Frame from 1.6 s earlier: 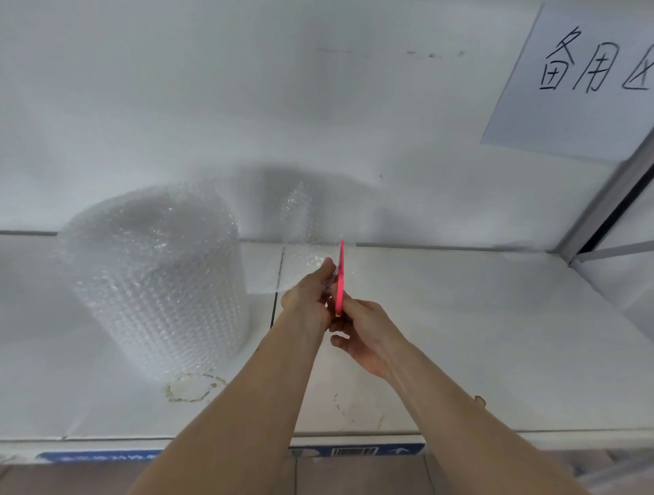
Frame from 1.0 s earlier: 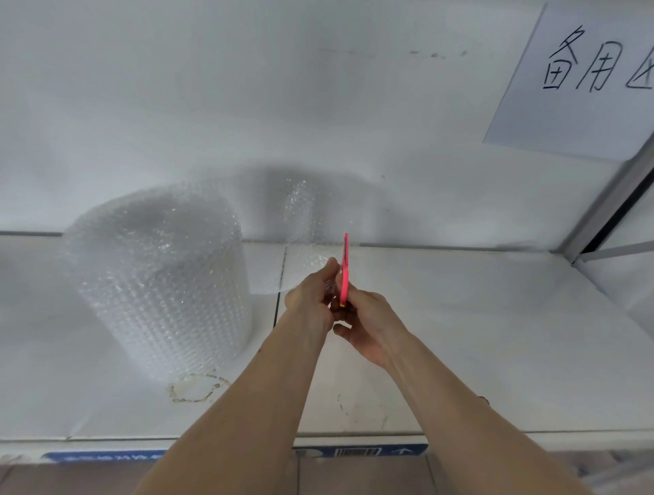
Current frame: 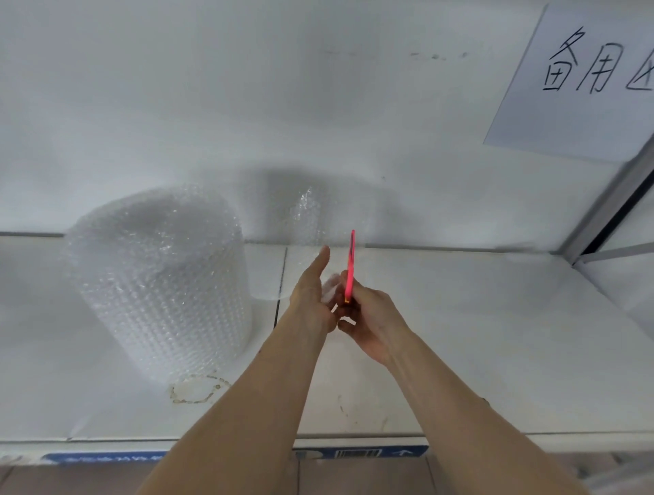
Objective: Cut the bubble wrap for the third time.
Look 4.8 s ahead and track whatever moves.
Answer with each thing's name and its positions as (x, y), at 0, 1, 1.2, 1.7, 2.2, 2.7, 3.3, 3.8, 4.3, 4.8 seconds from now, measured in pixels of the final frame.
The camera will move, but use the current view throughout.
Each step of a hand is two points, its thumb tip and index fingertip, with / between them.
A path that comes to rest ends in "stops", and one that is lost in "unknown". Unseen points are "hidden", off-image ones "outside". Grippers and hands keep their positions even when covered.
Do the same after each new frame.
pink scissors: (350, 266) (347, 264) (349, 262) (350, 259) (357, 253) (357, 248) (356, 244) (363, 243) (373, 243) (399, 257)
left hand: (340, 249)/(348, 277) (343, 257)/(341, 273) (345, 259)/(344, 271) (344, 260)/(340, 275) (348, 266)/(345, 274) (349, 268)/(346, 274) (348, 270)/(346, 270) (346, 271)/(344, 270) (344, 275)/(340, 274) (362, 272)/(340, 278)
right hand: (336, 272)/(334, 295) (333, 273)/(330, 296) (335, 269)/(336, 295) (336, 264)/(334, 290) (344, 258)/(342, 283) (343, 253)/(342, 276) (343, 247)/(345, 269) (351, 245)/(350, 266) (360, 244)/(359, 264) (393, 252)/(388, 281)

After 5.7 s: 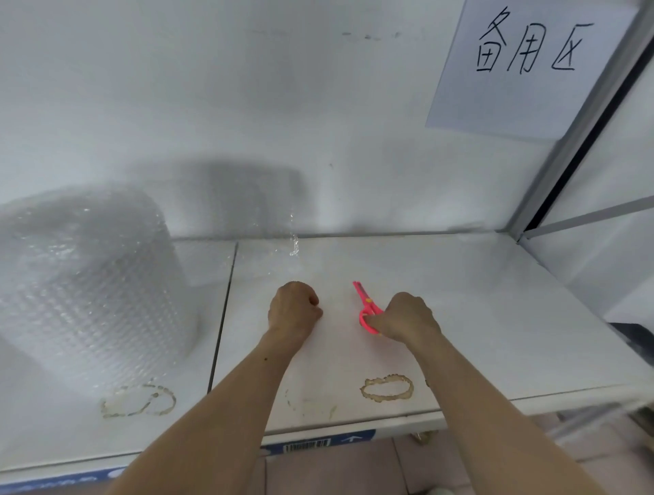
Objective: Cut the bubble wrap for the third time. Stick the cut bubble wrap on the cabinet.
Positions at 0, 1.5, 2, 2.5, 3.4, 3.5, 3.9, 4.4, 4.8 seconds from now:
pink scissors: (368, 304) (365, 325) stops
small piece of bubble wrap: hidden (333, 269) (343, 286) (334, 284) (344, 278) (345, 279) (360, 284) (429, 269) (479, 237)
left hand: (314, 308)/(315, 301) (333, 274)/(324, 262) (341, 269)/(334, 290) (337, 269)/(331, 280) (339, 287)/(336, 287) (338, 288)/(336, 287) (351, 292)/(333, 279) (419, 273)/(400, 265) (467, 237)/(450, 230)
right hand: (363, 315)/(386, 325) (349, 268)/(351, 271) (356, 259)/(364, 258) (359, 256)/(359, 258) (354, 262)/(361, 259) (354, 263)/(361, 259) (367, 264)/(375, 261) (440, 256)/(448, 255) (493, 231)/(500, 232)

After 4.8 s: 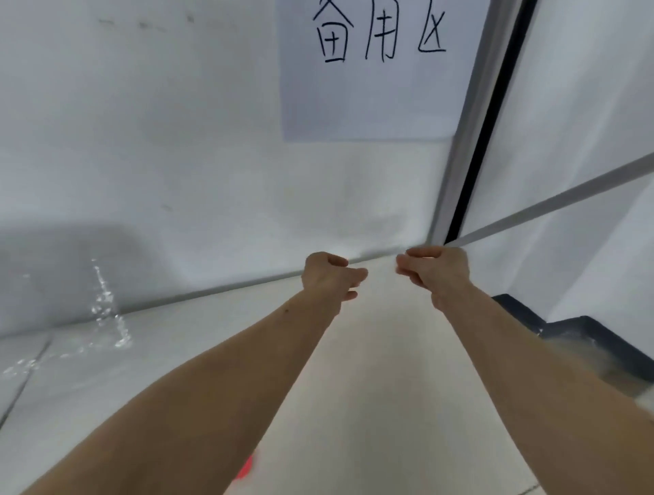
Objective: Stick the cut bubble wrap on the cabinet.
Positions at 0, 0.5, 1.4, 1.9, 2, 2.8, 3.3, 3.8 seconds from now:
small piece of bubble wrap: (381, 269) (393, 255) stops
left hand: (365, 273)/(347, 266) (380, 259)/(366, 251) (387, 263)/(382, 254) (386, 265)/(381, 254) (385, 264)/(381, 254) (393, 263)/(386, 252) (388, 259)/(384, 251) (387, 265)/(384, 252)
right hand: (396, 260)/(407, 258) (405, 246)/(411, 242) (407, 249)/(404, 246) (409, 264)/(402, 255) (407, 268)/(398, 253) (408, 257)/(405, 260) (400, 259)/(395, 247) (406, 265)/(398, 247)

